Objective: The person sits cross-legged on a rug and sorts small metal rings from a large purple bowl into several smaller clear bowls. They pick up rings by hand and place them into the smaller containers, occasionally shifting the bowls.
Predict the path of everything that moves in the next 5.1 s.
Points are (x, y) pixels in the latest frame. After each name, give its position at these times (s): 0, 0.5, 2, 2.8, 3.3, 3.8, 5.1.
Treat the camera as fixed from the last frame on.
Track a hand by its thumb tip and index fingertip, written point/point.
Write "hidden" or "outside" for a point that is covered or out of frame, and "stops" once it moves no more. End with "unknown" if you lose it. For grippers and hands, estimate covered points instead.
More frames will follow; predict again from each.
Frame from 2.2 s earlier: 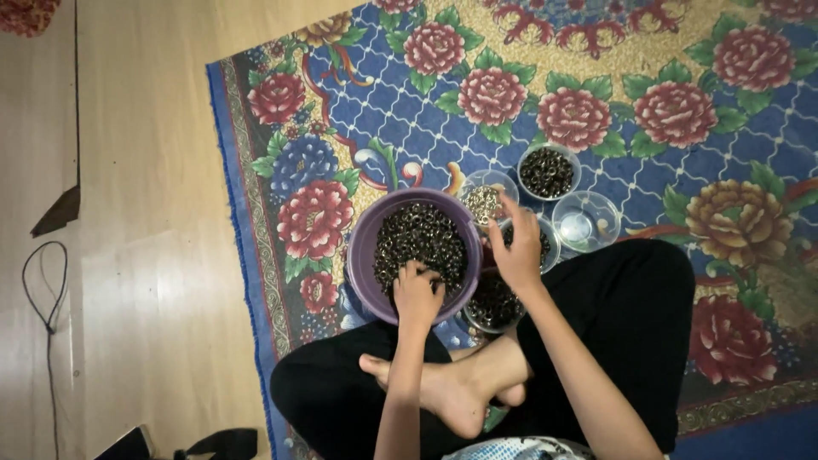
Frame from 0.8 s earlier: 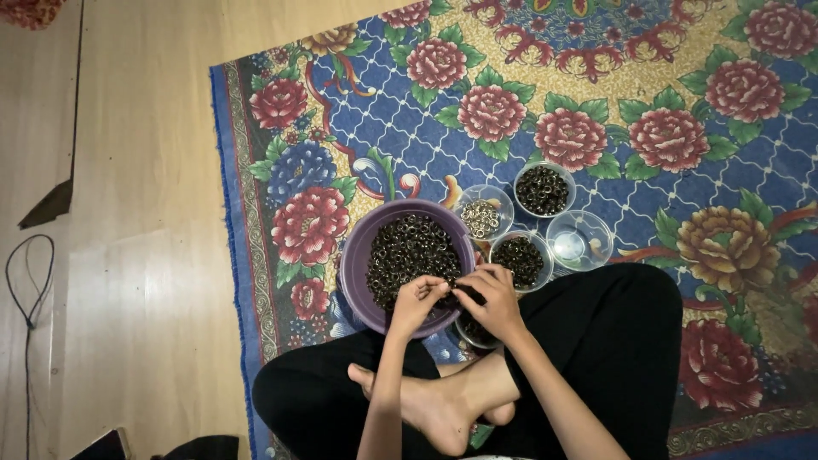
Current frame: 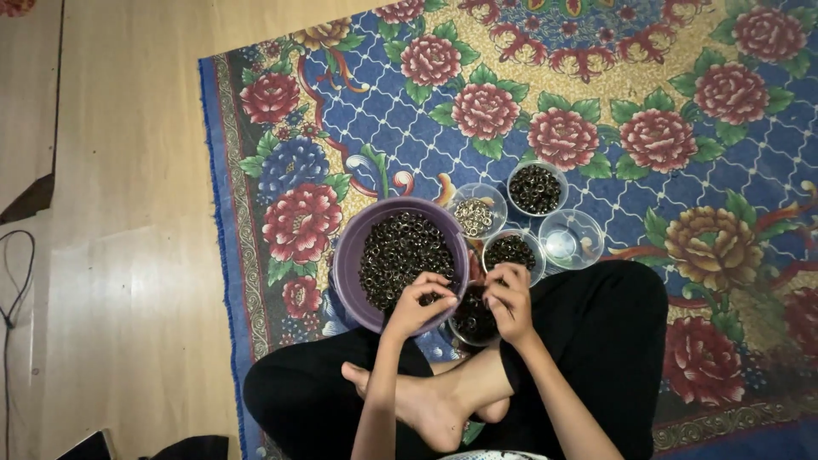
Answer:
small dark metal ring: (488, 284) (503, 272) hidden hidden hidden hidden hidden
small dark metal ring: hidden hidden hidden (436, 285) (450, 289) (475, 290) hidden
left hand: (455, 302)/(453, 295) (449, 288)/(445, 286) (424, 300)/(419, 290) (437, 285)/(440, 286) (451, 296)/(446, 283) (442, 287)/(443, 279) (421, 299)/(422, 298)
right hand: (487, 291)/(488, 304) (507, 268)/(503, 278) (473, 307)/(474, 299) (453, 292)/(453, 282) (453, 294)/(453, 287) (473, 290)/(473, 303) (471, 278)/(468, 292)

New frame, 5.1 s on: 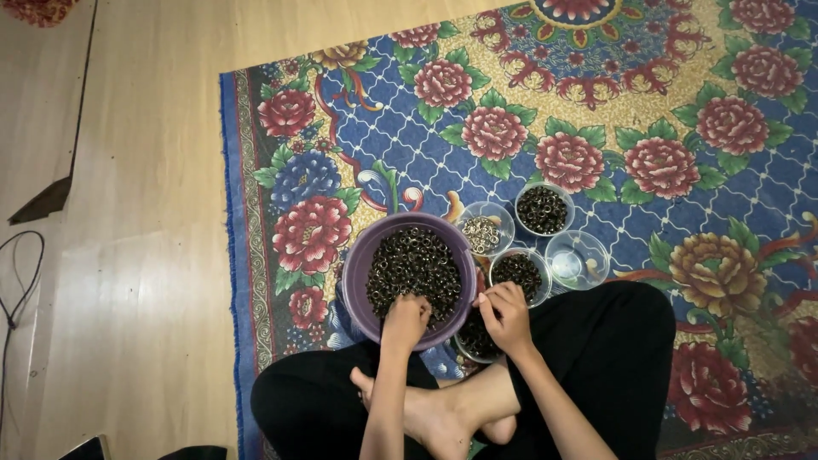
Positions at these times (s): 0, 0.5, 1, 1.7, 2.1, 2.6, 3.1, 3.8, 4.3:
small dark metal ring: hidden (434, 300) (460, 307) (463, 306) (461, 304) (470, 307) (485, 310) (519, 281) hidden
left hand: (427, 314)/(428, 313) (437, 304)/(436, 298) (458, 310)/(457, 300) (459, 306)/(459, 298) (460, 308)/(462, 296) (463, 312)/(467, 299) (484, 320)/(485, 304) (405, 307)/(399, 305) (404, 301)/(396, 306)
right hand: (480, 293)/(476, 308) (470, 299)/(469, 296) (461, 311)/(458, 301) (471, 310)/(467, 303) (465, 308)/(461, 303) (473, 301)/(470, 300) (493, 297)/(486, 299) (518, 285)/(518, 273) (495, 290)/(487, 280)

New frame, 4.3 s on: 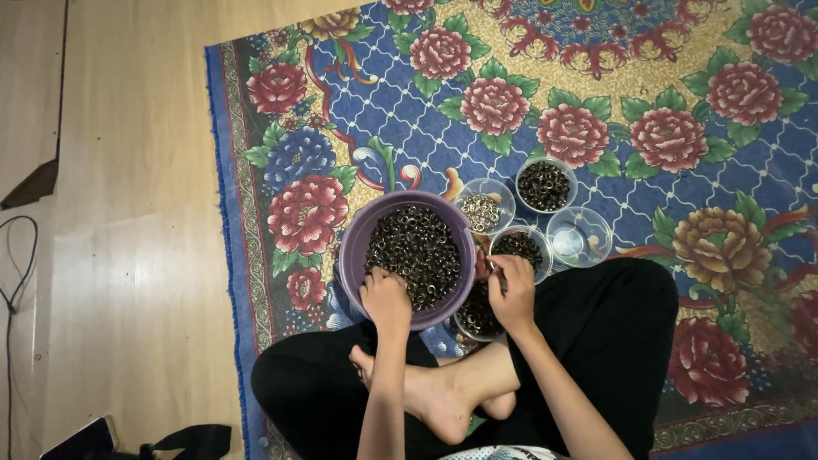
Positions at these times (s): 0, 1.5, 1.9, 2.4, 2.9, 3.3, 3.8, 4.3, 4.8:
small dark metal ring: hidden hidden (429, 276) (453, 275) (460, 279) (464, 279) (462, 280) (462, 280) (476, 266)
left hand: (404, 282)/(396, 287) (414, 276)/(407, 263) (428, 280)/(430, 272) (453, 282)/(451, 266) (456, 284)/(450, 259) (466, 289)/(464, 271) (461, 281)/(461, 273) (460, 280)/(463, 274) (451, 277)/(459, 271)
right hand: (497, 270)/(488, 260) (481, 295)/(483, 296) (483, 286)/(477, 286) (459, 285)/(456, 278) (469, 279)/(467, 276) (470, 278)/(466, 274) (463, 286)/(464, 276) (464, 284)/(464, 275) (482, 268)/(476, 264)

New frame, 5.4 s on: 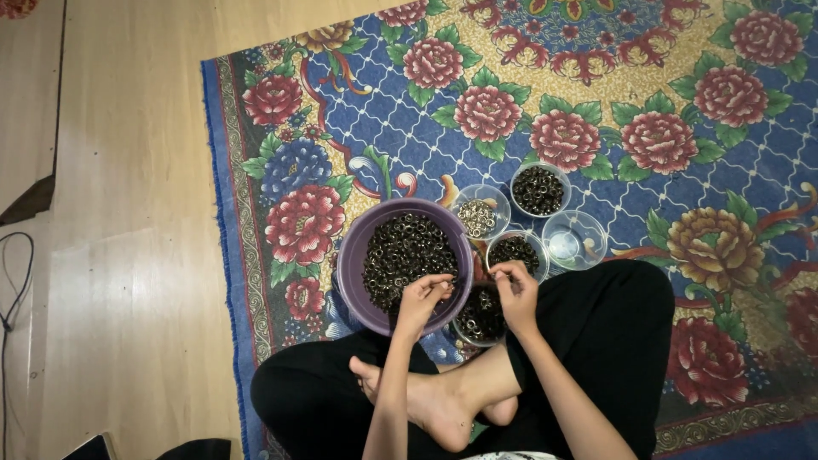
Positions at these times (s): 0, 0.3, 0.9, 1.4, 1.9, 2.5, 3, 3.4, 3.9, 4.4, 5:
small dark metal ring: hidden hidden hidden hidden hidden (428, 274) (446, 278) (452, 280) hidden hidden hidden
small dark metal ring: hidden hidden hidden hidden hidden hidden hidden hidden hidden (424, 284) (446, 280)
left hand: (446, 284)/(450, 275) (441, 281)/(446, 273) (442, 281)/(444, 269) (456, 292)/(446, 265) (435, 295)/(431, 281) (427, 281)/(426, 269) (441, 282)/(438, 264) (424, 281)/(416, 268) (426, 291)/(422, 286) (425, 283)/(424, 287) (442, 279)/(445, 283)
right hand: (499, 272)/(491, 273) (513, 274)/(497, 291) (471, 283)/(467, 288) (459, 287)/(460, 284) (487, 230)/(502, 203) (459, 275)/(456, 263) (449, 281)/(451, 277) (451, 280)/(457, 279) (482, 291)/(486, 309) (464, 283)/(464, 294) (450, 287)/(448, 276)

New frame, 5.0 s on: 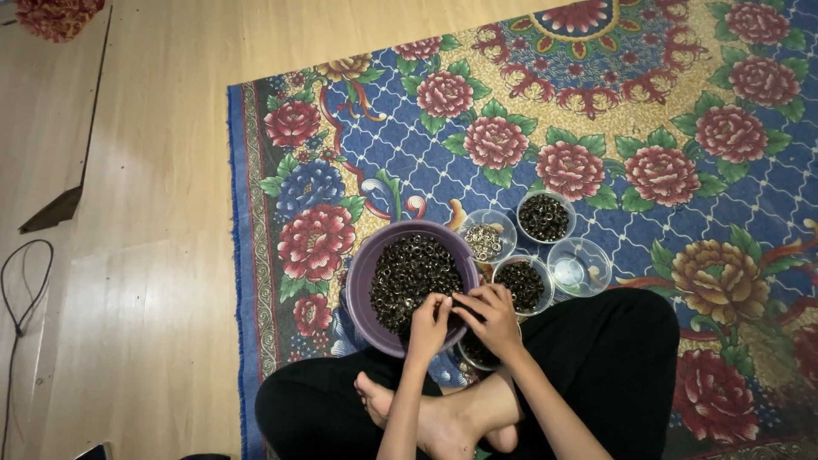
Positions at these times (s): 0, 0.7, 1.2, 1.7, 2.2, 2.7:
small dark metal ring: (452, 300) (508, 278) hidden hidden hidden hidden
left hand: (449, 299)/(451, 304) (444, 314)/(438, 304) (435, 300)/(436, 302) (430, 292)/(439, 290) (436, 308)/(429, 297) (435, 308)/(432, 306)
right hand: (457, 308)/(455, 296) (509, 285)/(508, 280) (471, 296)/(469, 287) (469, 305)/(470, 297) (494, 290)/(498, 277) (489, 295)/(488, 279)

